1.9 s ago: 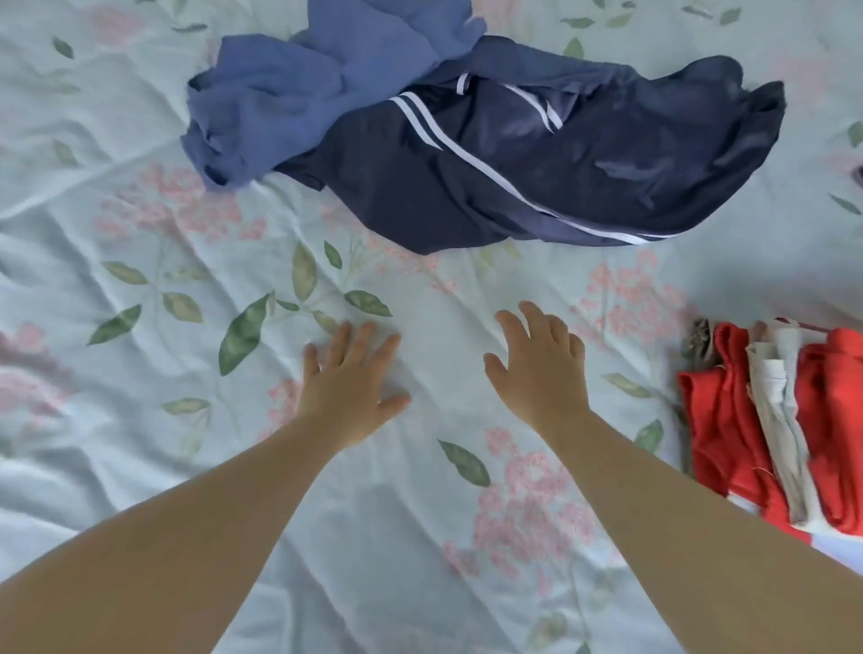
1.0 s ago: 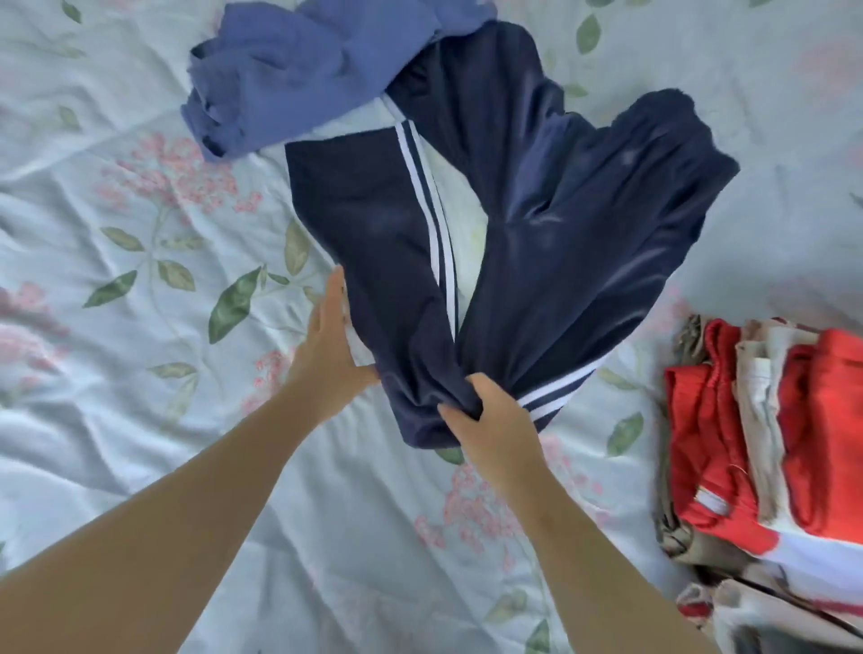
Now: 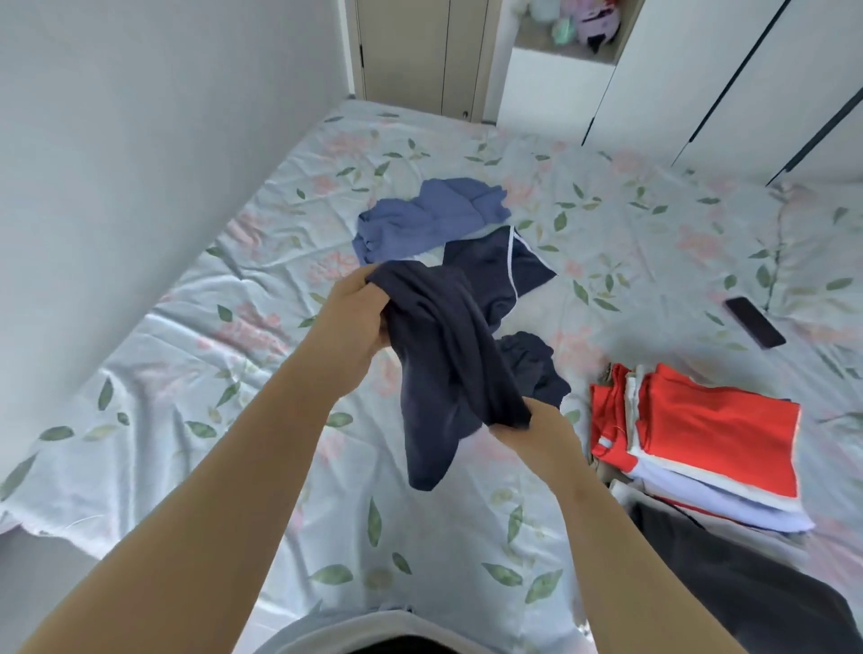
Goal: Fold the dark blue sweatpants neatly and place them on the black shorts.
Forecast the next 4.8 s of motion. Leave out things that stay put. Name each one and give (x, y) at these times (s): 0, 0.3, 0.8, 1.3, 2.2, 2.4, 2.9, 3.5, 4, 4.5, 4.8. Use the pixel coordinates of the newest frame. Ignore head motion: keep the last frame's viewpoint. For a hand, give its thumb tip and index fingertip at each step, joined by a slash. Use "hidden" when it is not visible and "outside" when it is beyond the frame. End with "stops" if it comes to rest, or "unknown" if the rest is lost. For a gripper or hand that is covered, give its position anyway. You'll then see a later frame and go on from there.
dark blue sweatpants with white stripes: (458, 344) (464, 319) (456, 360) (482, 402) (437, 410) (435, 407) (447, 385) (465, 84) outside (489, 37) (480, 73)
left hand: (392, 284)/(417, 275) (375, 288)/(364, 268) (414, 289)/(424, 290) (457, 389)/(456, 310) (451, 396)/(464, 335) (442, 335)/(442, 343) (491, 314)/(497, 270) outside unknown
right hand: (492, 422)/(508, 428) (543, 344)/(535, 349) (488, 398)/(493, 402) (490, 343)/(488, 349) (471, 383)/(474, 363) (475, 384)/(494, 337) (504, 298)/(498, 303) outside unknown

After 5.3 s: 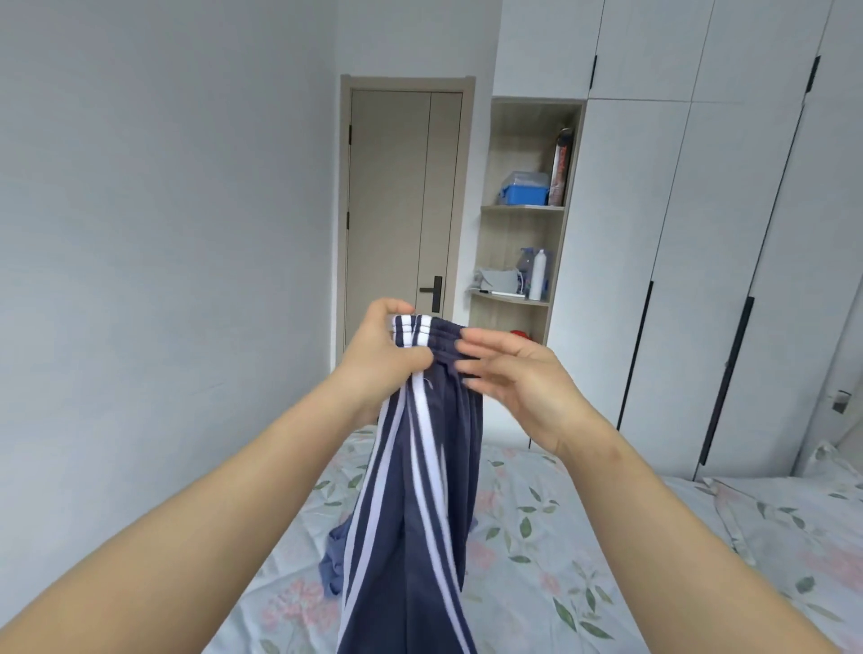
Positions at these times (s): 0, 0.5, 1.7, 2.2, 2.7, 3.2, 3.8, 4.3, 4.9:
dark blue sweatpants with white stripes: (415, 492) (444, 478) (437, 327) (439, 400) (433, 464) (409, 357) outside outside outside
left hand: (421, 357)/(418, 312) (431, 357)/(422, 322) (332, 114)/(334, 114) (345, 194)/(352, 217) (374, 314)/(385, 328) (308, 212)/(326, 224) outside outside outside
right hand: (474, 369)/(459, 335) (465, 327)/(482, 318) (530, 138)/(534, 105) (522, 200)/(522, 220) (490, 328)/(485, 332) (507, 246)/(510, 255) outside outside outside

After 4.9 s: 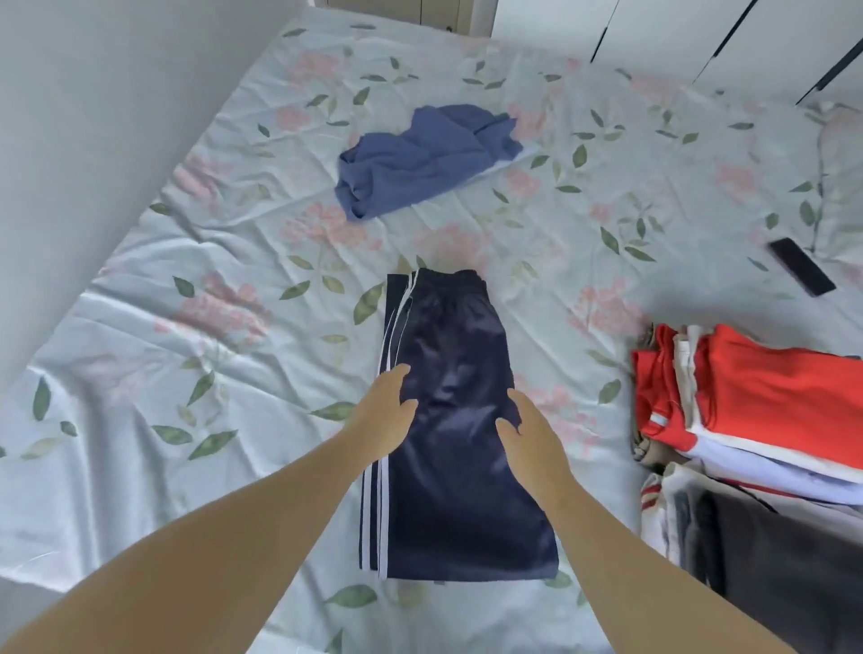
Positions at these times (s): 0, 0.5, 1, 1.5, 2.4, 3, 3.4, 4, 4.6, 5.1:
dark blue sweatpants with white stripes: (452, 432) (444, 406) (445, 396) (448, 481) (442, 444) (441, 460) (442, 465) (447, 458) (457, 416) (445, 450)
left hand: (409, 395)/(405, 361) (447, 578)/(428, 513) (393, 561)/(404, 544) (398, 539)/(387, 545) (429, 359)/(426, 333) (432, 347)/(427, 347) (429, 365)/(422, 353) (415, 411)/(396, 414) (406, 353)/(392, 357) (422, 412)/(416, 418)
right hand: (500, 414)/(506, 381) (483, 589)/(483, 547) (515, 549)/(494, 530) (517, 545)/(539, 545) (483, 349)/(483, 337) (483, 349)/(484, 352) (463, 362)/(462, 354) (487, 432)/(521, 419) (511, 398)/(523, 396) (488, 435)/(493, 429)

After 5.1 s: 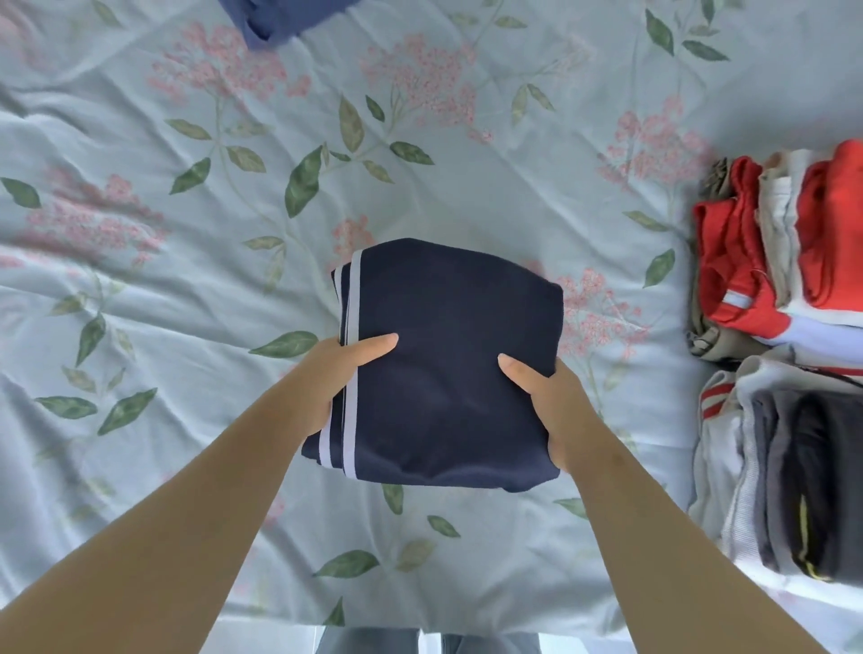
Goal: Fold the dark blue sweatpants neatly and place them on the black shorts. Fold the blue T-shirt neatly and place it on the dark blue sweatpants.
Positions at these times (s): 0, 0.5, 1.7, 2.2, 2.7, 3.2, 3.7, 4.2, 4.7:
dark blue sweatpants with white stripes: (442, 367) (737, 428) outside stops
blue T-shirt with leaf embroidery: (283, 16) (283, 16) (283, 16) (283, 16) (283, 16) outside outside (409, 43) hidden
left hand: (399, 337)/(393, 343) (804, 435)/(787, 399) (850, 465)/(825, 405) (418, 285)/(414, 240) (297, 175)/(274, 154) (292, 176)/(273, 150) (285, 178)/(273, 162) (408, 308)/(412, 304) (503, 316)/(552, 302)
right hand: (496, 356)/(503, 346) outside outside (489, 298)/(502, 251) (383, 153)/(388, 118) (303, 29)/outside (374, 141)/(368, 140) (457, 321)/(464, 330) (672, 425)/(815, 546)

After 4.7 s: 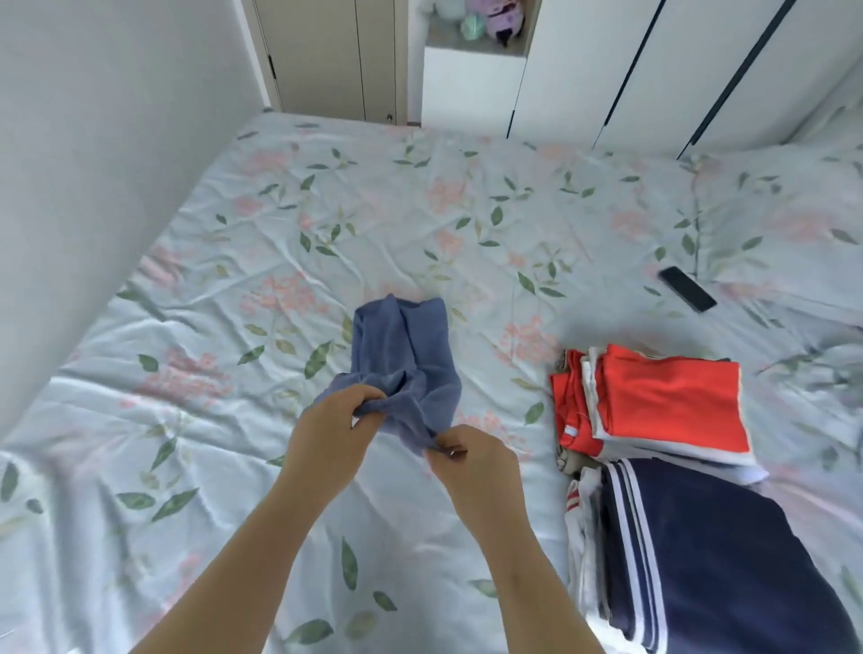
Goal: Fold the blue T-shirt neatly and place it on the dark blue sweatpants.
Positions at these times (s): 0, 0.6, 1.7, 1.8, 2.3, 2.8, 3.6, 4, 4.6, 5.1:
blue T-shirt with leaf embroidery: (402, 367) (363, 413) (346, 266) (342, 262) (390, 431) (404, 392) (362, 371) (342, 348) outside (204, 629)
left hand: (374, 406)/(388, 403) (293, 352)/(335, 343) (40, 22)/outside outside (366, 234)/(368, 217) (306, 154)/(310, 173) (160, 201)/(189, 202) (31, 193)/(38, 213) unknown
right hand: (431, 444)/(451, 467) (411, 443)/(433, 446) (482, 178)/(535, 192) (501, 152)/(564, 163) (489, 226)/(479, 211) (444, 268)/(445, 272) (549, 296)/(535, 286) (554, 226)/(581, 216) unknown

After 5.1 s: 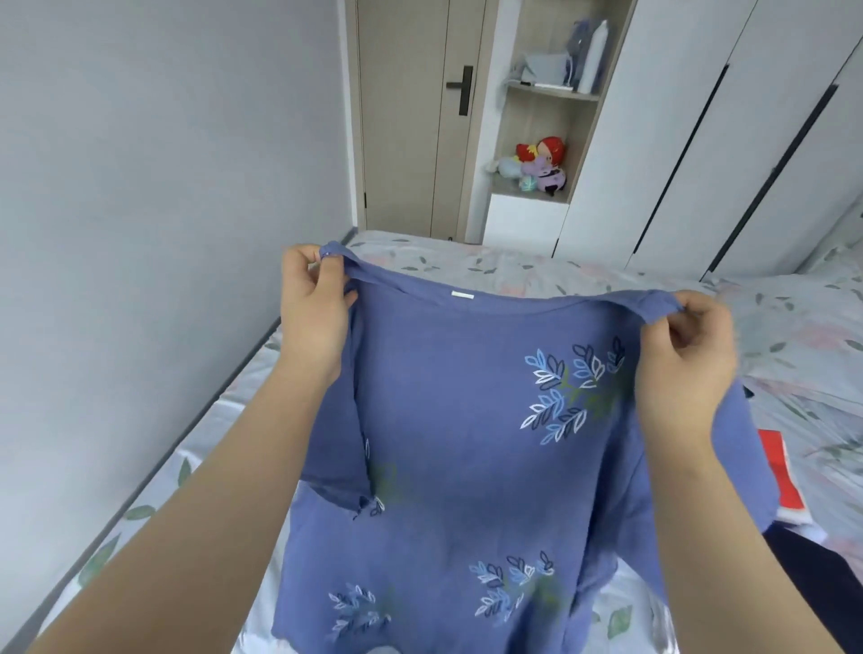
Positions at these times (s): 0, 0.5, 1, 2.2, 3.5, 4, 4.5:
blue T-shirt with leaf embroidery: (485, 465) (459, 427) (454, 448) (448, 454) (473, 479) (471, 466) (472, 467)
left hand: (331, 251)/(336, 259) (402, 336)/(402, 343) (414, 383)/(403, 371) (363, 413)/(354, 396) (481, 456)/(460, 429) (458, 418)/(457, 416) (533, 418)/(516, 413)
right hand: (659, 310)/(665, 300) (533, 355)/(534, 349) (487, 390)/(490, 375) (440, 446)/(442, 437) (572, 441)/(572, 442) (525, 437)/(525, 436) (551, 468)/(557, 467)

